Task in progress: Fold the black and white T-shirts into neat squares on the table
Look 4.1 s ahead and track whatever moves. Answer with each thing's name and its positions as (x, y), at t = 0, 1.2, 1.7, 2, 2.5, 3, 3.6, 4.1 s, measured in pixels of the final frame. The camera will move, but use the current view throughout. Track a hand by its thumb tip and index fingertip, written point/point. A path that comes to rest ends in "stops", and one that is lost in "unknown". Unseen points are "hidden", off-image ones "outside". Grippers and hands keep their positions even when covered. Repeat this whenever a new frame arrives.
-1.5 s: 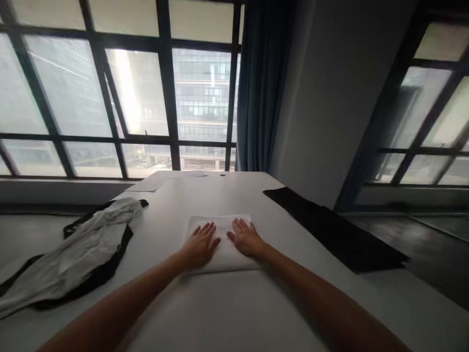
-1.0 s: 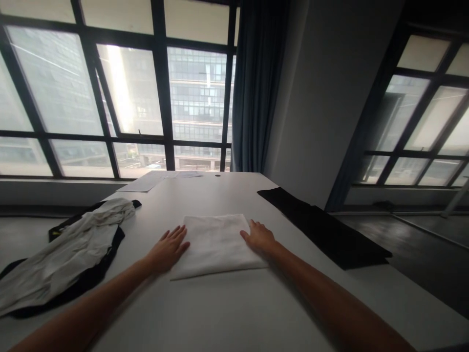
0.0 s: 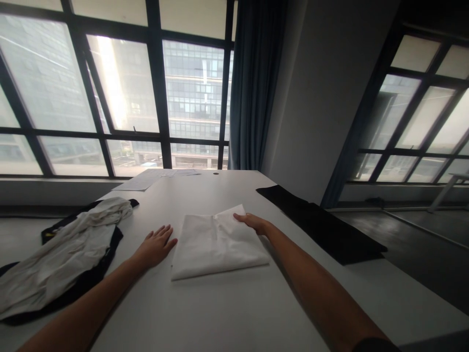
large white T-shirt: (216, 243) (327, 185) (327, 229) (334, 232) stops
small white T-shirt: (68, 249) (68, 249) (68, 249) (46, 260) (89, 242) (212, 243) (207, 237) (214, 237)
left hand: (175, 239)/(173, 229) (175, 239)/(173, 229) (169, 233)/(167, 226) (123, 226)/(110, 219) (148, 219)/(150, 217) (193, 254)/(195, 245) (155, 213)/(154, 224) (172, 248)/(169, 235)
right hand: (232, 214)/(232, 221) (347, 165)/(347, 167) (322, 215)/(331, 218) (252, 223)/(256, 223) (248, 228)/(249, 229) (239, 235)/(233, 232) (253, 221)/(251, 221) (276, 226)/(273, 225)

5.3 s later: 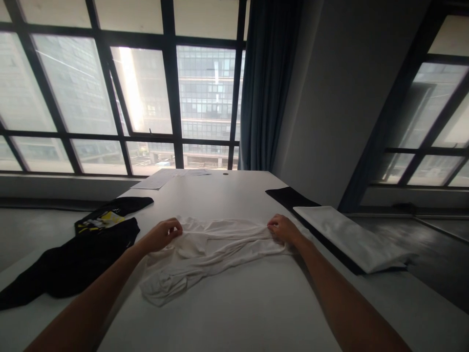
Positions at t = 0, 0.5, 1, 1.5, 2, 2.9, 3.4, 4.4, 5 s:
small white T-shirt: (216, 249) (214, 232) (217, 235) (219, 218) (223, 222) (222, 222) (224, 222) (222, 223) (219, 231)
left hand: (184, 231)/(180, 236) (184, 175)/(181, 176) (197, 214)/(194, 207) (200, 202)/(200, 198) (176, 251)/(179, 236) (166, 237)/(151, 243) (163, 253)/(170, 245) (173, 254)/(172, 243) (170, 255)/(171, 247)
right hand: (269, 225)/(268, 228) (255, 192)/(257, 188) (247, 214)/(252, 207) (245, 205)/(249, 201) (286, 233)/(285, 230) (295, 235)/(291, 232) (304, 244)/(292, 235) (268, 250)/(263, 244) (272, 251)/(270, 246)

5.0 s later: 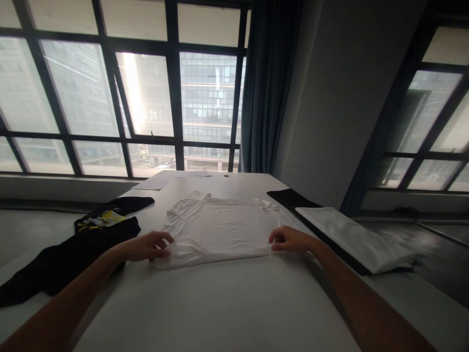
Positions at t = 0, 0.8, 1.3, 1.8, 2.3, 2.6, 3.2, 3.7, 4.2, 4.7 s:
small white T-shirt: (222, 229) (224, 232) (228, 229) (229, 230) stops
left hand: (172, 253)/(173, 246) (171, 226)/(171, 205) (176, 227)/(179, 219) (172, 224)/(171, 222) (176, 238)/(175, 235) (178, 226)/(175, 228) (165, 259)/(168, 253) (169, 224)/(172, 216) (166, 252)/(166, 236) (148, 256)/(161, 239)
right hand: (276, 251)/(274, 247) (282, 220)/(281, 220) (295, 235)/(295, 234) (293, 237)/(294, 232) (295, 225)/(293, 224) (291, 225)/(290, 226) (308, 228)/(304, 232) (300, 222)/(299, 223) (304, 241)/(302, 229) (304, 241)/(299, 232)

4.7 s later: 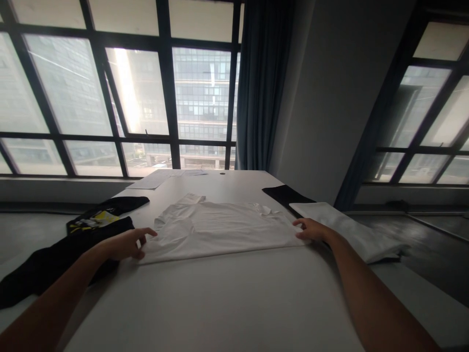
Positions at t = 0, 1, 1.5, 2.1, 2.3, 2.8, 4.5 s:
small white T-shirt: (224, 230) (218, 240) (231, 247) (218, 235) (216, 241) (217, 243) (224, 224)
left hand: (141, 255)/(155, 237) (179, 218)/(174, 223) (192, 199)/(190, 192) (178, 185)/(178, 184) (169, 207)/(169, 207) (166, 237)/(163, 237) (198, 218)/(196, 213)
right hand: (297, 235)/(293, 227) (263, 220)/(270, 217) (272, 209)/(269, 206) (269, 209)/(269, 207) (280, 218)/(275, 216) (285, 221)/(277, 218) (272, 225)/(266, 221)

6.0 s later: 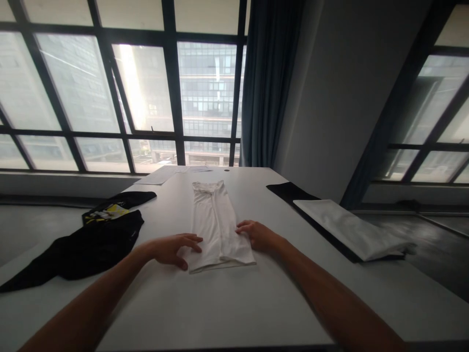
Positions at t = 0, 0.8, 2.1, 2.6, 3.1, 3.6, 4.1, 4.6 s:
small white T-shirt: (216, 224) (212, 227) (214, 223) (214, 223) (214, 225) (213, 228) (212, 229) (225, 239)
left hand: (190, 268)/(201, 251) (193, 230)/(196, 234) (197, 249)/(201, 231) (193, 237)/(197, 236) (187, 217)/(192, 220) (204, 235)/(206, 222) (201, 236)/(197, 222) (208, 240)/(209, 228)
right hand: (252, 237)/(236, 233) (235, 227)/(234, 226) (235, 234)/(228, 227) (236, 229)/(231, 231) (239, 210)/(235, 214) (227, 229)/(225, 220) (228, 232)/(235, 222) (238, 228)/(240, 217)

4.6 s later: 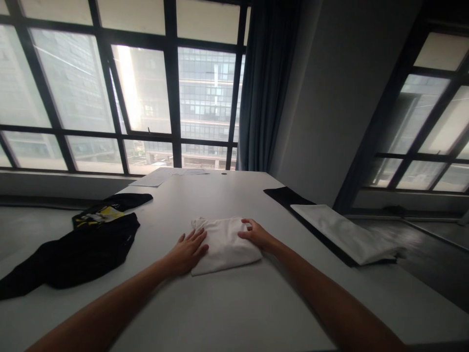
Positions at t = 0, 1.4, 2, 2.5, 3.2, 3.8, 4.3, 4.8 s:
small white T-shirt: (225, 243) (293, 194) (289, 195) stops
black T-shirt with yellow print: (89, 242) (89, 242) (78, 245) (107, 237) (155, 237) (206, 221) (204, 231) (200, 232)
left hand: (208, 245)/(208, 233) (200, 240)/(200, 234) (135, 228)/(130, 226) (183, 219)/(180, 216) (205, 259)/(192, 257) (198, 242)/(200, 246) (182, 230)/(182, 221) (188, 226)/(188, 221)
right hand: (238, 232)/(239, 222) (273, 203)/(275, 200) (260, 237)/(256, 227) (259, 237)/(255, 227) (194, 222)/(193, 217) (237, 217)/(231, 212) (239, 214)/(235, 214) (244, 210)/(234, 203)

